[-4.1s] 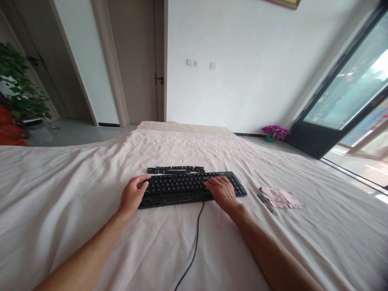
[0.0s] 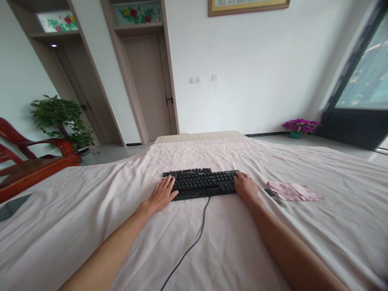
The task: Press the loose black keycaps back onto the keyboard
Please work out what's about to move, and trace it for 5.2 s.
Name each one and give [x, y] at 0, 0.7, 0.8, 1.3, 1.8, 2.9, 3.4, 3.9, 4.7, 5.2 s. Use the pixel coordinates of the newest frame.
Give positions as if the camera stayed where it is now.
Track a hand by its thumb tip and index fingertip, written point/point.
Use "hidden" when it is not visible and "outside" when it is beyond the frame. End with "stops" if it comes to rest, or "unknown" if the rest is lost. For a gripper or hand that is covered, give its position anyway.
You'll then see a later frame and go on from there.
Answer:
left hand: [176, 192]/[175, 180] [184, 194]/[183, 180] [184, 195]/[184, 181] [178, 191]/[182, 186] [160, 181]/[163, 179] [158, 183]/[162, 179] [159, 186]/[164, 182] stops

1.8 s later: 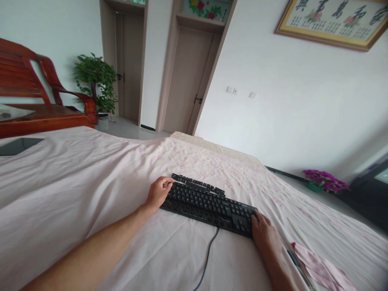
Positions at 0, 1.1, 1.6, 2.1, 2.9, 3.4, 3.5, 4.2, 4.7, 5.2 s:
left hand: [170, 184]/[174, 183] [168, 185]/[172, 183] [166, 189]/[173, 186] [167, 188]/[174, 187] [167, 187]/[174, 187] [167, 188]/[173, 187] [166, 188]/[173, 187] [165, 185]/[170, 183] [165, 184]/[170, 181] [166, 176]/[167, 174]
right hand: [255, 217]/[255, 211] [255, 217]/[256, 211] [255, 217]/[256, 211] [255, 217]/[256, 211] [254, 216]/[255, 211] [257, 215]/[258, 211] [258, 215]/[259, 209] [184, 175]/[182, 173] [177, 173]/[177, 174] [176, 171]/[175, 171]

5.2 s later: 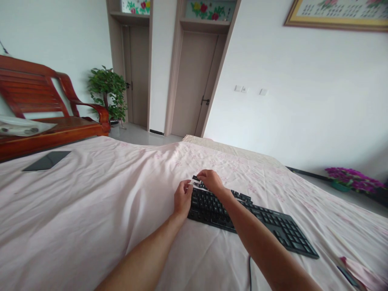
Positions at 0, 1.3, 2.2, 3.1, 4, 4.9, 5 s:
black keycap: [196, 178] [199, 191] [206, 194] [202, 204] [195, 209] hidden hidden
left hand: [192, 185]/[191, 182] [197, 186]/[198, 190] [205, 192]/[203, 193] [191, 180]/[193, 186] stops
right hand: [199, 178]/[198, 179] [208, 197]/[203, 193] [207, 199]/[204, 197] [206, 204]/[203, 201] [198, 212]/[195, 213] [200, 212]/[198, 217] [200, 213]/[198, 217]

